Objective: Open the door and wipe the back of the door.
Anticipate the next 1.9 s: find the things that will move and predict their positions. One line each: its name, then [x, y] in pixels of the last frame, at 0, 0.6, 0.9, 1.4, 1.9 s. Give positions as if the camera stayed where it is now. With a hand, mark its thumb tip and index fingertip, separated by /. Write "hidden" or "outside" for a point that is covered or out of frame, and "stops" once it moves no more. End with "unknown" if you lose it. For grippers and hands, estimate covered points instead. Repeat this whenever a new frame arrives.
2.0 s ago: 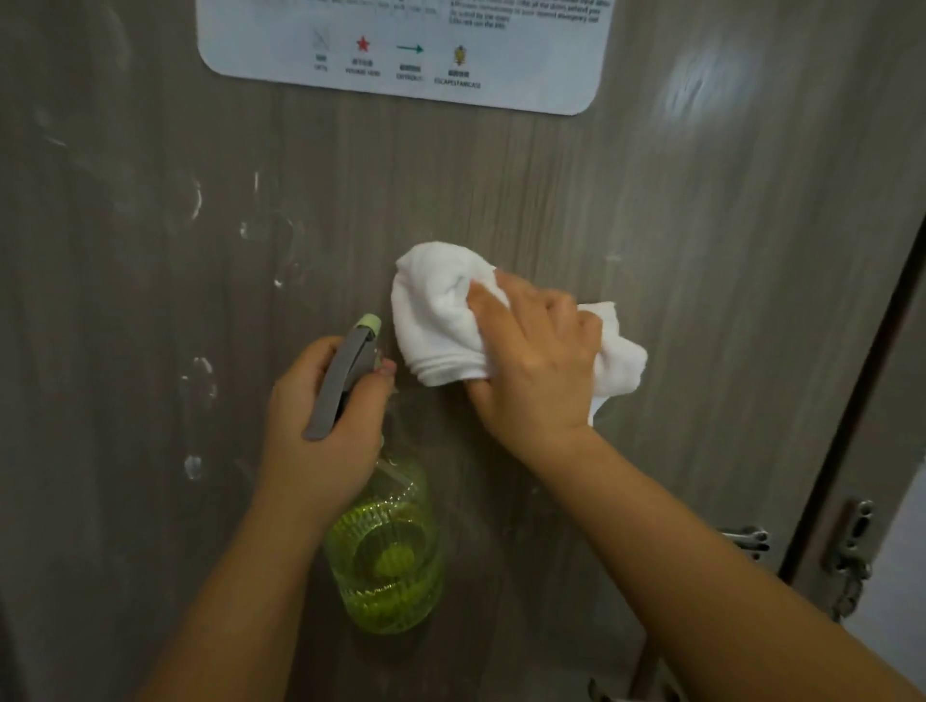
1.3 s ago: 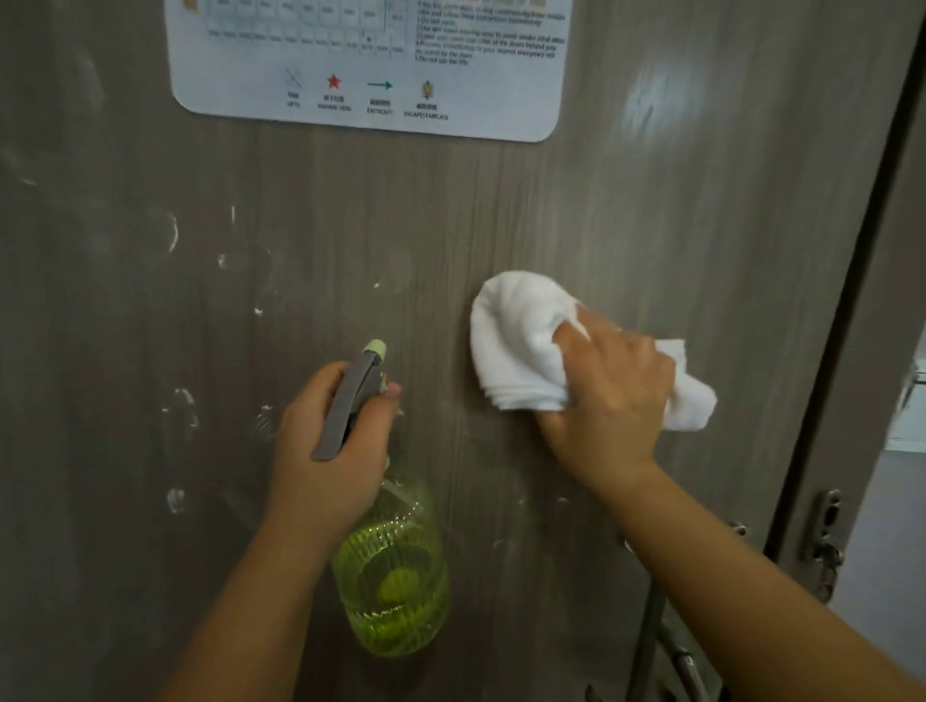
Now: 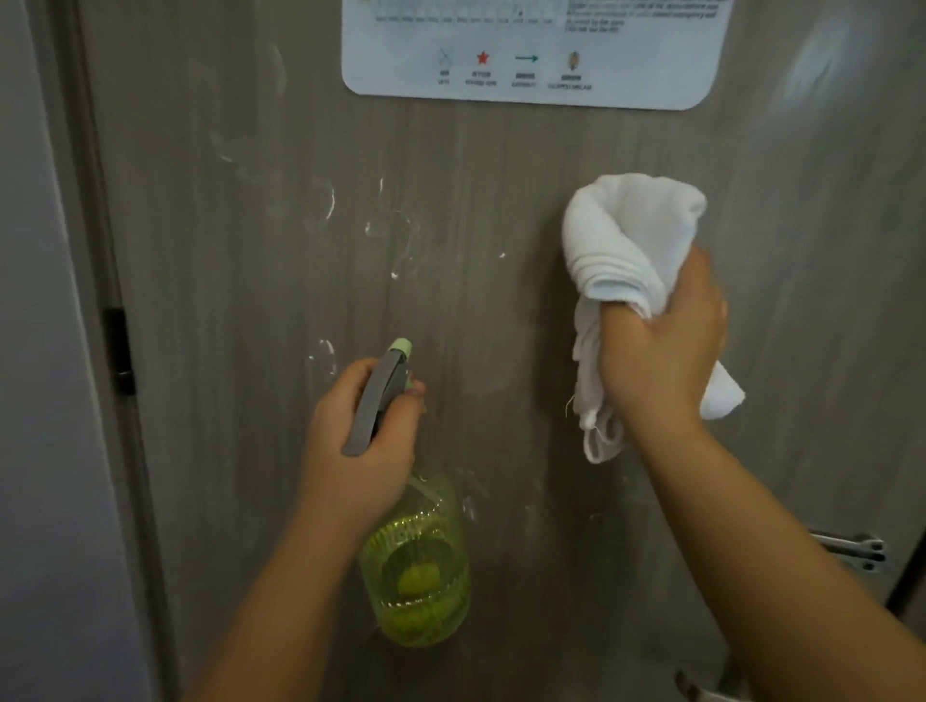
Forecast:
green spray bottle: [408, 514] [284, 454] [278, 407] [276, 390] [292, 386]
white cloth: [637, 282] [596, 262] [538, 233] [416, 275] [434, 180]
left hand: [416, 381]/[419, 388] [331, 349]/[341, 358] [299, 301]/[321, 314] [290, 287]/[295, 294] [297, 287]/[302, 292]
right hand: [626, 263]/[633, 243] [597, 231]/[601, 213] [519, 233]/[559, 209] [407, 291]/[415, 235] [419, 196]/[432, 159]

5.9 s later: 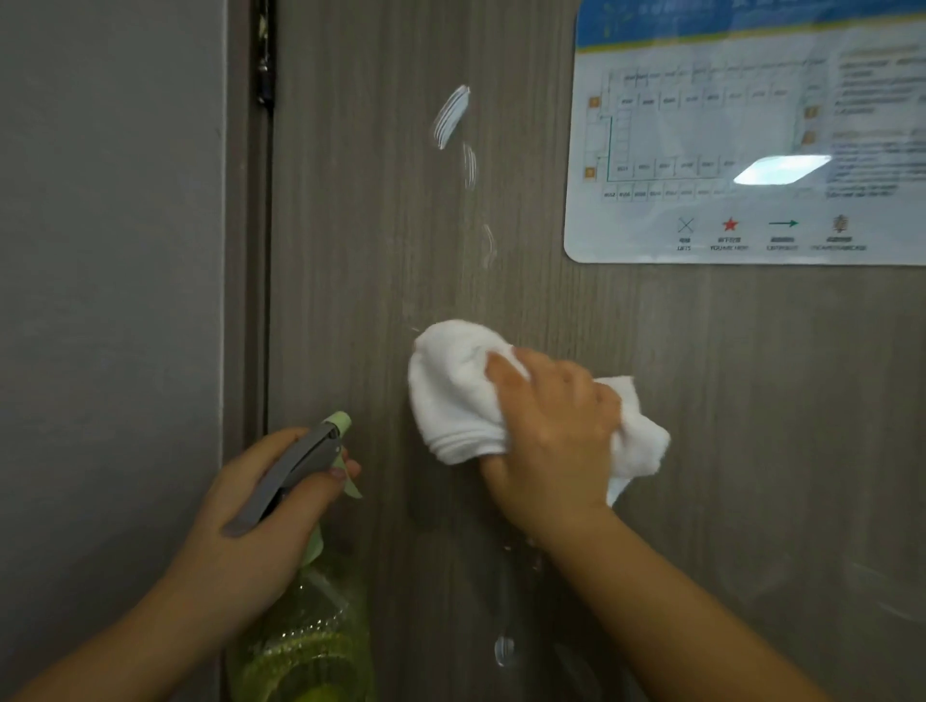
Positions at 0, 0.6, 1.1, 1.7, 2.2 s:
green spray bottle: [304, 615] [334, 511] [333, 488] [308, 484] [291, 463]
white cloth: [506, 401] [635, 372] [541, 243] [511, 299] [444, 329]
left hand: [314, 456]/[314, 454] [394, 376]/[398, 373] [337, 346]/[329, 367] [331, 336]/[341, 336] [313, 313]/[316, 317]
right hand: [489, 421]/[498, 356] [616, 369]/[640, 324] [519, 253]/[526, 218] [492, 319]/[497, 266] [427, 340]/[423, 303]

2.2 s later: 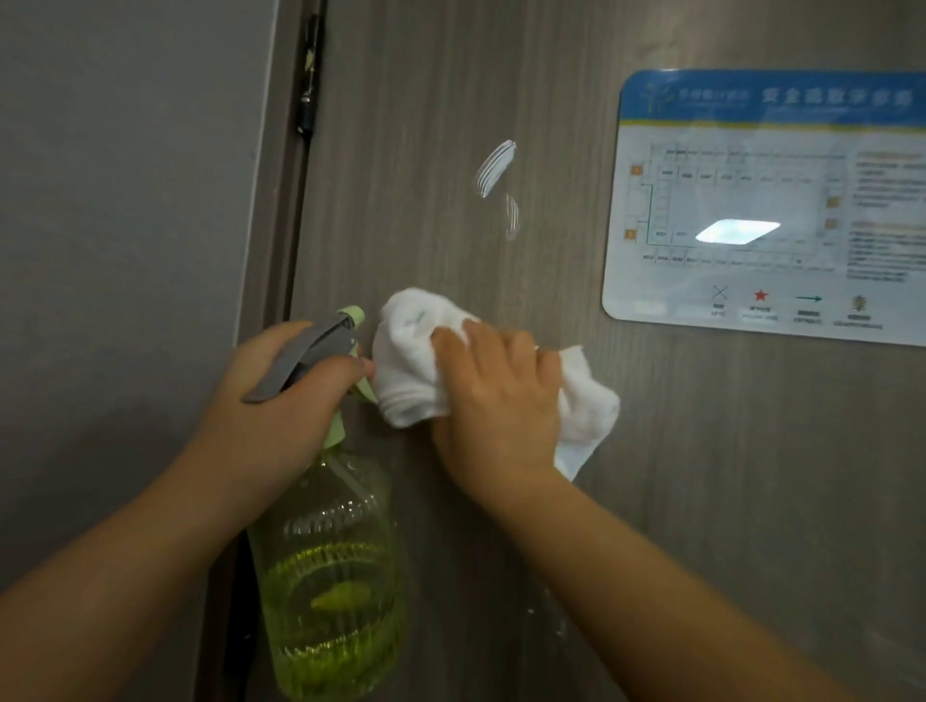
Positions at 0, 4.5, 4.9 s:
green spray bottle: [323, 521] hidden outside
white cloth: [477, 376] [699, 497] [724, 547]
right hand: [459, 386]/[457, 348] [686, 463]/[726, 452] [739, 563]/[758, 497]

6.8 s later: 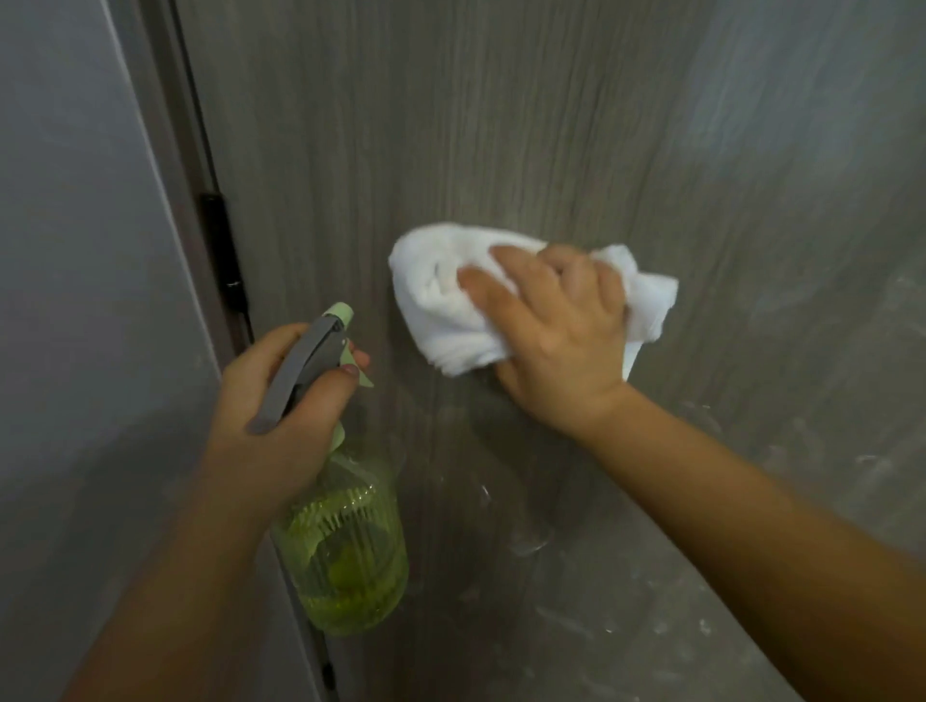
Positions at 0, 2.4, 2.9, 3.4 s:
green spray bottle: [337, 492] [464, 552] [470, 552] [475, 553]
white cloth: [509, 297] [591, 428] [657, 207] [596, 451]
left hand: [339, 359]/[355, 345] [480, 419]/[471, 403] unknown
right hand: [484, 311]/[475, 262] [560, 421]/[548, 389] [631, 227]/[657, 152] [575, 446]/[557, 420]

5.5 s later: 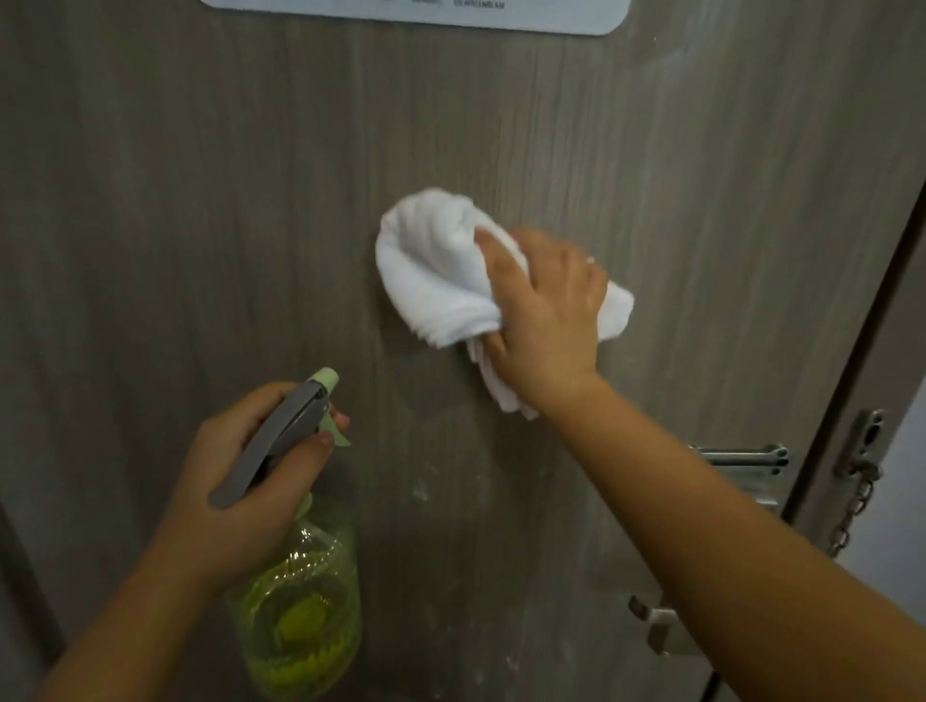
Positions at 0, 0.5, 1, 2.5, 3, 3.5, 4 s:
green spray bottle: hidden hidden [358, 583] [418, 545] [409, 551] [379, 581] [375, 674]
white cloth: hidden [413, 425] [619, 339] [546, 459] [675, 308] [660, 380] [646, 450]

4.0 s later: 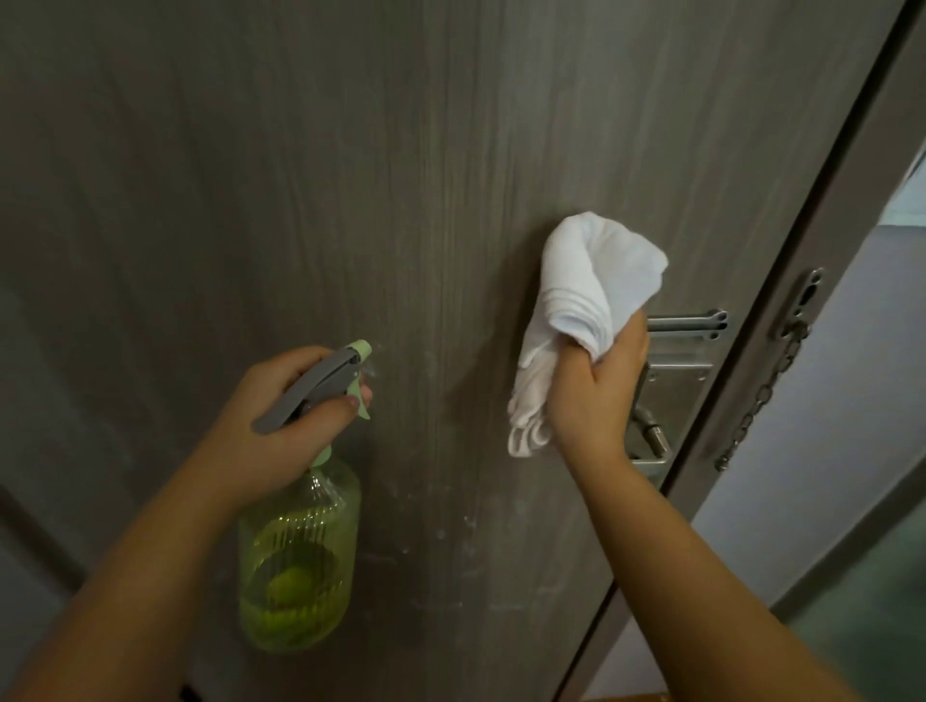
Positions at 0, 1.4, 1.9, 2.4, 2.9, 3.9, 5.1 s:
green spray bottle: [308, 510] [100, 527] [68, 559] [36, 591] outside outside outside
white cloth: [586, 311] [335, 366] [341, 400] [347, 433] [278, 375] [151, 495] [184, 482]
left hand: [367, 395]/[376, 387] [143, 418]/[141, 405] unknown
right hand: [585, 328]/[605, 278] [350, 373]/[336, 326] unknown

